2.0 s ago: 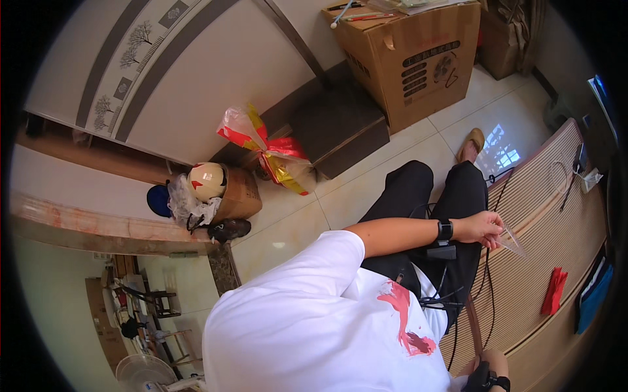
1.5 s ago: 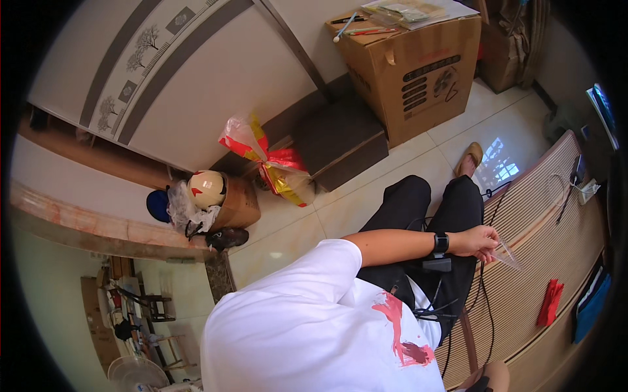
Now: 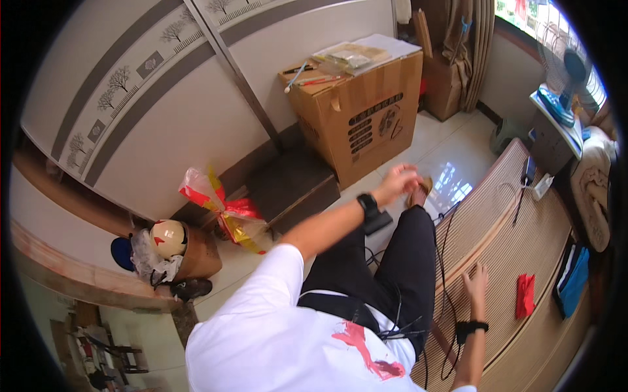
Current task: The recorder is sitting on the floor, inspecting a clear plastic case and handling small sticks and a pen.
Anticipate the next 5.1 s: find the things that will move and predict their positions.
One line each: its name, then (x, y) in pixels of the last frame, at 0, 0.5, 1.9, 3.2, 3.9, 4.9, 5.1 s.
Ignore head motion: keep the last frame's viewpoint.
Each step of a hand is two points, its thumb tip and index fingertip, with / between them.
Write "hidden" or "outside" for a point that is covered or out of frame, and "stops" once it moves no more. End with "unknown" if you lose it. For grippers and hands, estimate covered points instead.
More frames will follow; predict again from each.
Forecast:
clear plastic set square: (420, 181) (322, 96) (331, 71) hidden hidden hidden hidden
clear plastic compass case: hidden hidden hidden hidden (370, 83) (451, 275) (445, 281)
left hand: (415, 174)/(417, 168) (312, 101)/(315, 98) (328, 78)/(323, 68) (329, 71)/(317, 66) (343, 92)/(359, 89) (428, 280)/(449, 247) (426, 285)/(445, 254)
right hand: (466, 272)/(481, 262) (462, 265)/(480, 253) (462, 269)/(481, 255) (459, 273)/(479, 257) (459, 267)/(479, 255) (453, 299)/(474, 273) (446, 305)/(467, 279)

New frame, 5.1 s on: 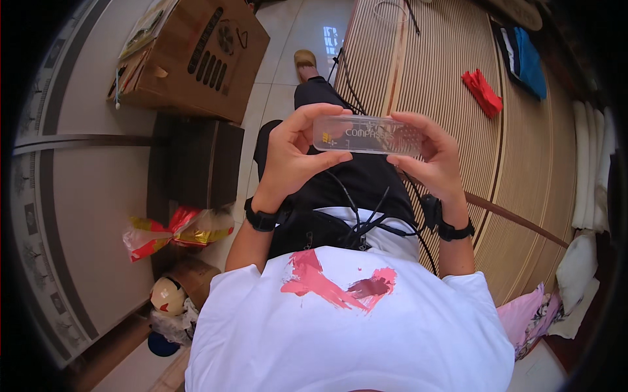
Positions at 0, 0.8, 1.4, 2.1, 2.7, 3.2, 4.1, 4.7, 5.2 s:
clear plastic compass case: (368, 135) (371, 144) (370, 147) (375, 136) (374, 136) (387, 141) (371, 150) (378, 145) (396, 146)
left hand: (349, 157)/(341, 108) (353, 163)/(343, 112) (353, 158)/(341, 121) (363, 152)/(358, 99) (375, 148)/(367, 116) (370, 158)/(374, 120) (369, 155)/(358, 134) (342, 121)/(358, 125) (257, 160)/(266, 146)
right hand: (392, 159)/(395, 115) (394, 168)/(401, 126) (391, 163)/(400, 131) (398, 159)/(397, 144) (389, 157)/(391, 141) (425, 136)/(402, 140) (398, 152)/(388, 145) (413, 142)/(401, 129) (431, 140)/(419, 128)

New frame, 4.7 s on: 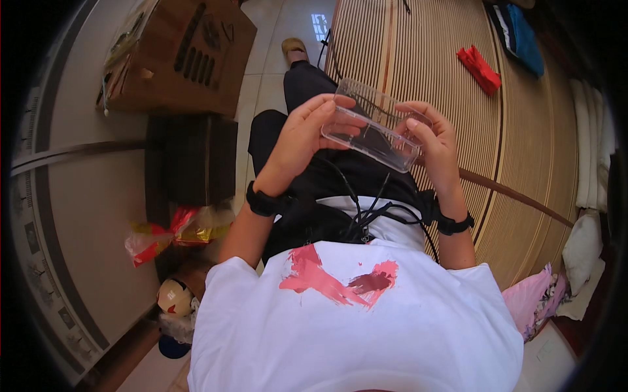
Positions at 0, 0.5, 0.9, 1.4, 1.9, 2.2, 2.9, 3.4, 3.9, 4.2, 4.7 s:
clear plastic compass case: (375, 125) (394, 126) (379, 128) (360, 143) (358, 136) (360, 134) (361, 120) (426, 98) (427, 103) (436, 109) (434, 109)
left hand: (334, 103)/(352, 106) (248, 151)/(257, 136) (256, 173)/(259, 157) (318, 148)/(327, 131) (316, 131)/(327, 123) (318, 132)/(328, 120) (320, 123)/(330, 105) (149, 89)/(149, 90) (125, 75)/(119, 72) (123, 80)/(122, 80) (122, 79)/(117, 75)
right hand: (411, 121)/(398, 108) (430, 118)/(417, 106) (414, 117)/(401, 105) (396, 127)/(381, 118) (385, 145)/(384, 114) (386, 140)/(384, 115) (393, 119)/(385, 111) (452, 91)/(444, 88) (448, 104)/(441, 103) (455, 111)/(449, 111) (454, 115)/(449, 114)

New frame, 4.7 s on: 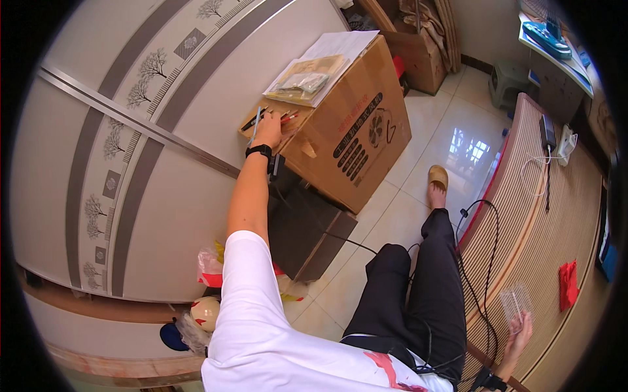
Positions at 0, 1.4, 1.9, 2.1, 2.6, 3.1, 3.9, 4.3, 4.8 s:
clear plastic compass case: (516, 305) (517, 317) (520, 306) (519, 307) (517, 305) (517, 307) (516, 306) (519, 309) (523, 323)
bunch of green and white pens: (286, 118) (478, 301) (480, 286) (481, 286) (481, 286) (483, 291) (485, 294) (487, 295) (488, 299)
bright red pencil: (289, 120) (482, 287) (476, 278) (477, 279) (478, 279) (478, 282) (480, 284) (481, 286) (479, 292)
left hand: (279, 126)/(275, 117) (487, 301)/(491, 300) (490, 277)/(497, 278) (491, 278)/(497, 280) (491, 279)/(498, 280) (491, 284)/(499, 282) (493, 288)/(497, 285) (494, 292)/(495, 288) (493, 299)/(497, 295)
right hand: (527, 317)/(524, 313) (508, 322)/(508, 320) (512, 305)/(514, 300) (513, 305)/(516, 300) (512, 301)/(517, 294) (520, 317)/(521, 313) (515, 305)/(517, 305) (513, 305)/(517, 302) (507, 306)/(515, 295)

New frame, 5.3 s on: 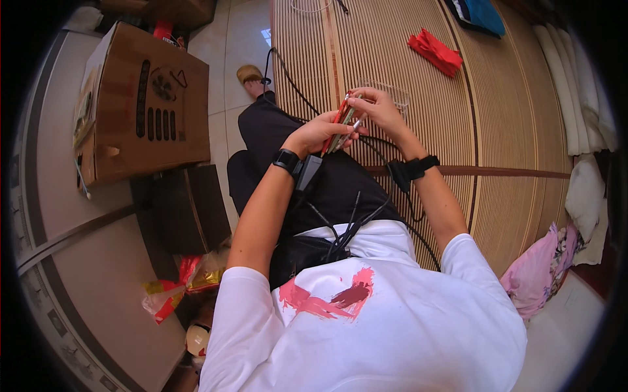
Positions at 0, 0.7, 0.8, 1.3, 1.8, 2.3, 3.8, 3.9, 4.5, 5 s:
bunch of green and white pens: (342, 130) (333, 110) (333, 109) (332, 110) (333, 110) (331, 111) (332, 110) (332, 110) (334, 111) (336, 106)
dark red pen: (343, 108) (384, 103) (381, 103) (376, 101) (377, 103) (370, 101) (370, 101) (370, 101) (376, 92) (344, 107)
bright red pencil: (333, 129) (326, 114) (325, 113) (325, 115) (325, 115) (324, 116) (325, 115) (325, 115) (327, 115) (329, 110)
left hand: (353, 127)/(362, 118) (332, 101)/(338, 97) (332, 101)/(338, 97) (332, 102)/(338, 97) (332, 102)/(338, 98) (332, 102)/(337, 98) (333, 102)/(337, 97) (333, 102)/(337, 97) (334, 101)/(342, 99) (330, 97)/(345, 92)
right hand: (352, 99)/(349, 100) (413, 102)/(408, 104) (410, 103)/(405, 105) (400, 108)/(398, 107) (416, 112)/(414, 107) (388, 113)/(385, 106) (388, 112)/(385, 106) (388, 112)/(385, 106) (383, 106)/(384, 104) (346, 110)/(348, 109)

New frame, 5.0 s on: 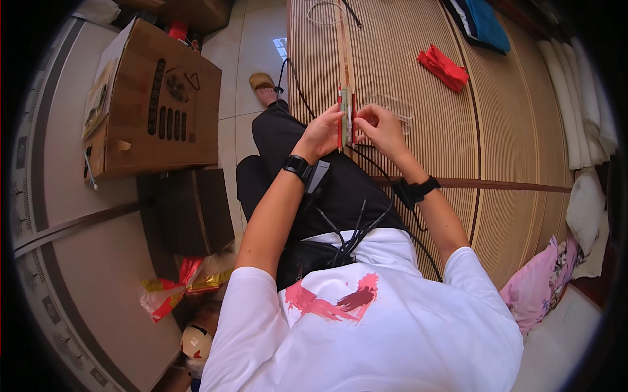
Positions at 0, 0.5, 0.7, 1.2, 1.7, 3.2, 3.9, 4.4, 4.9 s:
clear plastic compass case: (392, 111) (392, 111) (392, 111) (392, 111) (392, 111) (392, 111) (392, 111) (387, 113) (379, 111)
bunch of green and white pens: (346, 117) (352, 103) (346, 109) (326, 119) (325, 118) (324, 119) (339, 121) (326, 117) (326, 116)
dark red pen: (354, 118) (360, 104) (353, 104) (332, 121) (330, 118) (330, 123) hidden hidden hidden
bright red pencil: (339, 120) (346, 111) (339, 106) (353, 117) (353, 118) (381, 121) (347, 126) (338, 113) (333, 115)
left hand: (342, 107)/(355, 103) (338, 105)/(358, 104) (325, 96)/(353, 100) (324, 95)/(346, 106) (329, 99)/(345, 107) (328, 105)/(336, 99) (348, 112)/(358, 122) (337, 105)/(345, 102) (338, 106)/(343, 102)
right hand: (356, 121)/(358, 119) (345, 130)/(354, 128) (349, 127)/(354, 127) (368, 129)/(368, 124) (372, 129)/(369, 123) (396, 126)/(397, 121) (375, 116)/(371, 108) (415, 116)/(416, 106) (392, 117)/(394, 115)

